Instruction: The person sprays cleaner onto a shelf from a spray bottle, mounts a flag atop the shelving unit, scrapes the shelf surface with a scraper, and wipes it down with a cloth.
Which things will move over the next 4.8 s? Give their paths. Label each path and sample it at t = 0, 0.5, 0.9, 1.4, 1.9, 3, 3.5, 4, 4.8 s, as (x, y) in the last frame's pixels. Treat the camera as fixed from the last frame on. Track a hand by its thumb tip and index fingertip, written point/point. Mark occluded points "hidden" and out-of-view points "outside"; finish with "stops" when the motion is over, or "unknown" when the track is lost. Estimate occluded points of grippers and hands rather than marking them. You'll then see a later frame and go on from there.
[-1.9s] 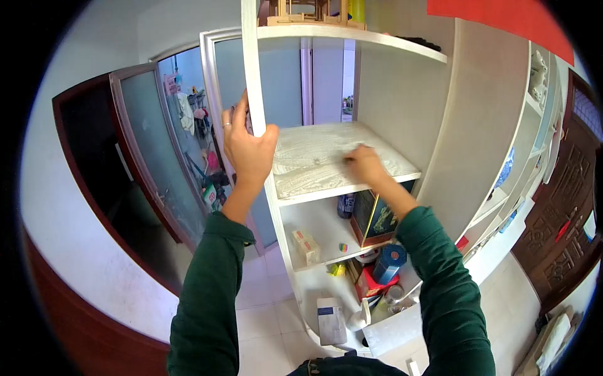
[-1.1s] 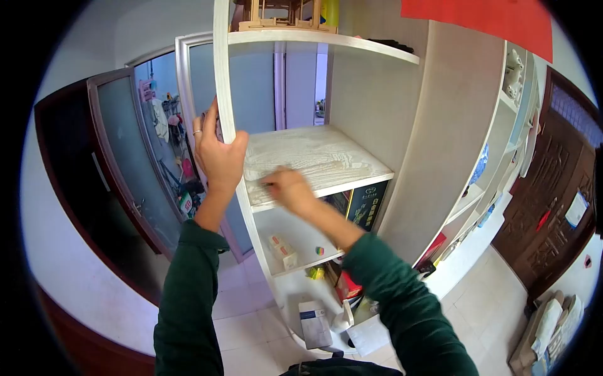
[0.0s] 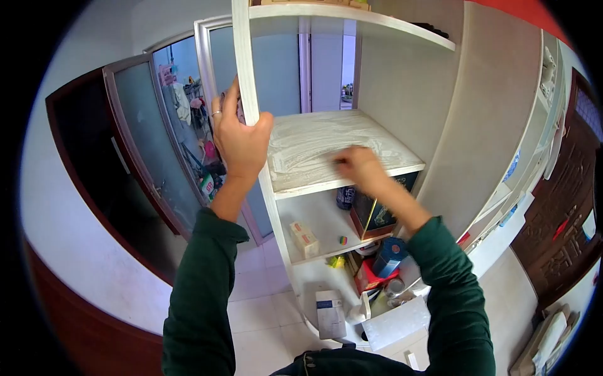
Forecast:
steel wool scrubber: (338, 161) (365, 135) (281, 143) (366, 116) (333, 111) (289, 171) (359, 155) (302, 177) (355, 130)
purple-brown cloth: (239, 109) (238, 110) (237, 111) (236, 112) (235, 118) hidden hidden hidden (220, 207)
left hand: (257, 115)/(241, 79) (256, 114)/(240, 78) (255, 116)/(238, 81) (257, 119)/(239, 81) (257, 125)/(236, 92) (262, 116)/(243, 83) (260, 114)/(240, 85) (261, 113)/(240, 78) (208, 183)/(195, 172)
right hand: (341, 167)/(337, 160) (364, 140)/(365, 139) (285, 145)/(283, 143) (369, 115)/(369, 115) (336, 111)/(336, 110) (293, 173)/(291, 173) (359, 163)/(356, 156) (308, 179)/(301, 174) (368, 133)/(360, 130)

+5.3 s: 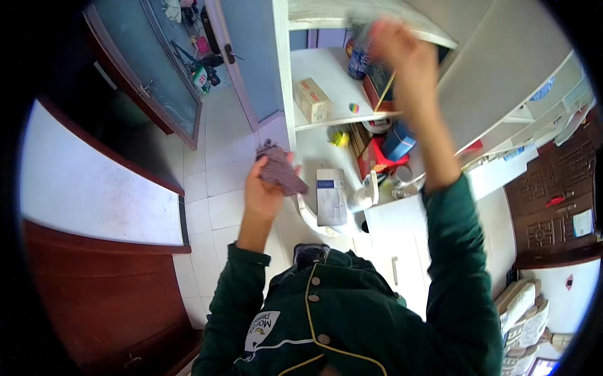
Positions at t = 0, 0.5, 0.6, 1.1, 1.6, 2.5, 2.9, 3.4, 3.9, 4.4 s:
steel wool scrubber: (361, 28) (341, 147) (339, 162) (330, 207) (320, 216) (330, 191) (331, 184) (335, 204) (320, 187) (327, 172)
purple-brown cloth: (281, 169) (302, 158) (306, 176) (287, 196) (307, 222) (315, 221) (315, 224) (316, 220) (306, 216) (307, 216)
left hand: (266, 158)/(276, 149) (289, 154)/(305, 145) (291, 165)/(306, 157) (276, 186)/(287, 181) (317, 231)/(305, 220) (326, 223)/(315, 211) (324, 224)/(315, 214) (327, 226)/(312, 207) (320, 218)/(306, 205) (318, 215)/(310, 210)
right hand: (375, 38)/(371, 37) (320, 162)/(316, 155) (321, 171)/(319, 164) (334, 209)/(333, 206) (324, 221)/(321, 217) (333, 194)/(332, 190) (332, 191)/(333, 187) (334, 208)/(336, 200) (323, 190)/(321, 185) (328, 172)/(328, 169)

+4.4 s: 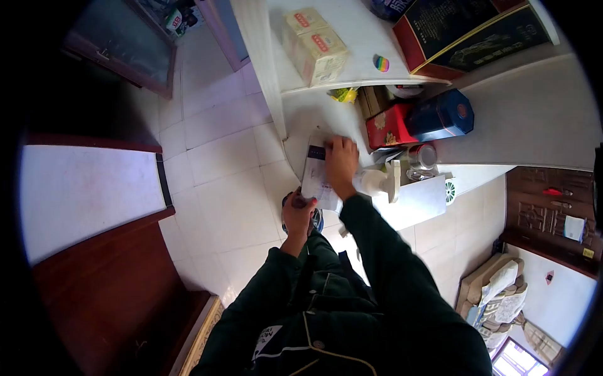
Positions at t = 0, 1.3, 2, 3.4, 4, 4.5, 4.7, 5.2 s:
steel wool scrubber: (329, 146) (307, 150) (307, 191) hidden (305, 196) (312, 206) (318, 206) (333, 194)
purple-brown cloth: (300, 200) (300, 201) (298, 203) (287, 202) (298, 204) (297, 208) (295, 208) (297, 198)
left hand: (314, 200)/(304, 191) (314, 197)/(305, 194) (317, 208)/(304, 197) (302, 208)/(296, 201) (308, 213)/(302, 198) (307, 215)/(305, 201) (305, 212)/(301, 203) (310, 196)/(304, 197)
right hand: (330, 146)/(331, 141) (305, 151)/(307, 146) (311, 188)/(307, 185) unknown

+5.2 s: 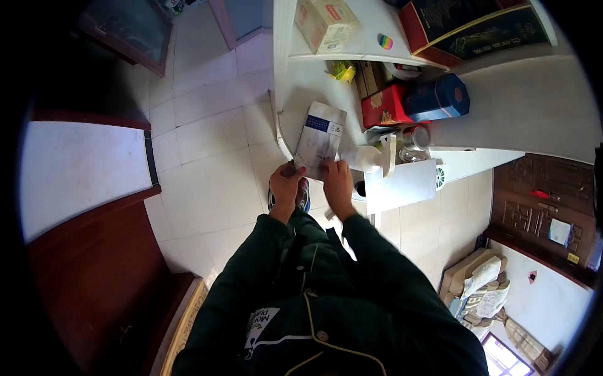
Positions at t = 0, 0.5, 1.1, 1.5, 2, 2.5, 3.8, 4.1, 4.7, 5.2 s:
steel wool scrubber: (326, 167) (312, 161) (306, 135) (310, 120) (325, 141) (326, 157) (343, 116) (331, 133) (326, 125) (318, 108)
right hand: (326, 168)/(327, 164) (316, 168)/(314, 164) (305, 142)/(303, 141) (311, 125)/(308, 122) (324, 143)/(326, 141) (325, 158)/(326, 155) (341, 114)/(346, 114) (330, 135)/(335, 132) (319, 129)/(324, 127) (320, 109)/(324, 106)

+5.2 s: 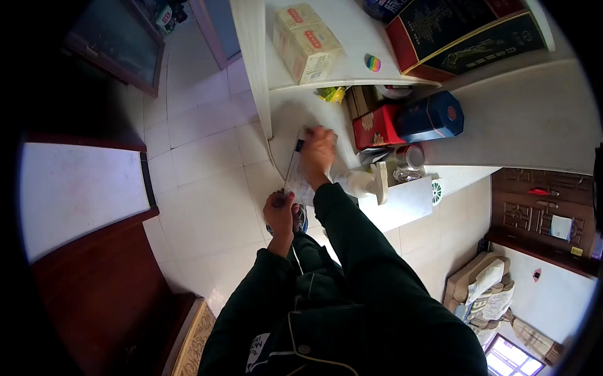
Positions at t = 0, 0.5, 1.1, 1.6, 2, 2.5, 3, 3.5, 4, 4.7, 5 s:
steel wool scrubber: (308, 133) (302, 157) (288, 195) (301, 183) (302, 191) (313, 144) (296, 134) (330, 140) (317, 161) (300, 125) (276, 166)
purple-brown cloth: (280, 199) (268, 216) (261, 208) (268, 177) (266, 176) (266, 177) (266, 178) (267, 178) (267, 177) (267, 177) (254, 182)
flat white box with a blue stripe: (305, 168) (307, 169) (309, 163) (304, 151) (304, 151) (302, 151) (302, 153) (304, 150) (305, 150) (300, 157) (305, 145)
left hand: (292, 194)/(287, 197) (272, 206)/(270, 204) (268, 197)/(263, 193) (279, 173)/(273, 172) (278, 171)/(273, 171) (277, 171)/(273, 171) (277, 170)/(273, 172) (277, 170)/(272, 172) (277, 170)/(272, 171) (276, 170)/(272, 172) (261, 173)/(262, 176)
right hand: (311, 135)/(314, 131) (301, 155)/(300, 152) (289, 201)/(287, 195) (301, 186)/(303, 179) (303, 190)/(302, 185) (311, 144)/(311, 140) (299, 132)/(300, 127) (330, 140)/(333, 138) (317, 158)/(321, 158) (305, 118)/(308, 112) (282, 163)/(280, 157)

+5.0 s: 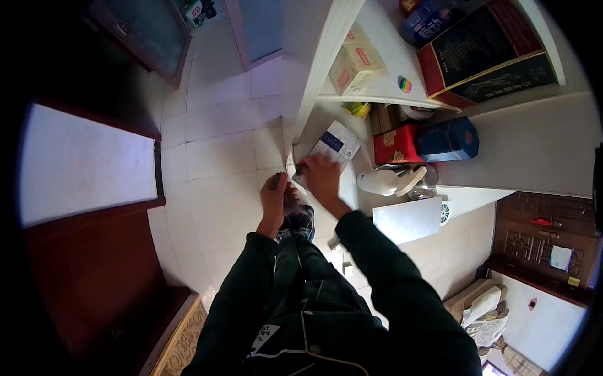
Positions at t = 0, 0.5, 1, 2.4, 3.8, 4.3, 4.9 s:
steel wool scrubber: (301, 170) (308, 189) (294, 173) (334, 208) (342, 192) stops
purple-brown cloth: (277, 182) (279, 184) (285, 186) (279, 169) (293, 178) (297, 171) (333, 162)
left hand: (285, 174)/(285, 178) (288, 174)/(286, 178) (286, 165)/(291, 173) (294, 173)/(284, 160) (317, 199)/(301, 173) (320, 197)/(292, 173) (321, 193)/(292, 169)
right hand: (306, 168)/(304, 162) (312, 189)/(308, 183) (295, 175)/(294, 170) (329, 205)/(332, 201) (303, 193)/(301, 186) (304, 187)/(297, 178) (329, 170)/(347, 161)

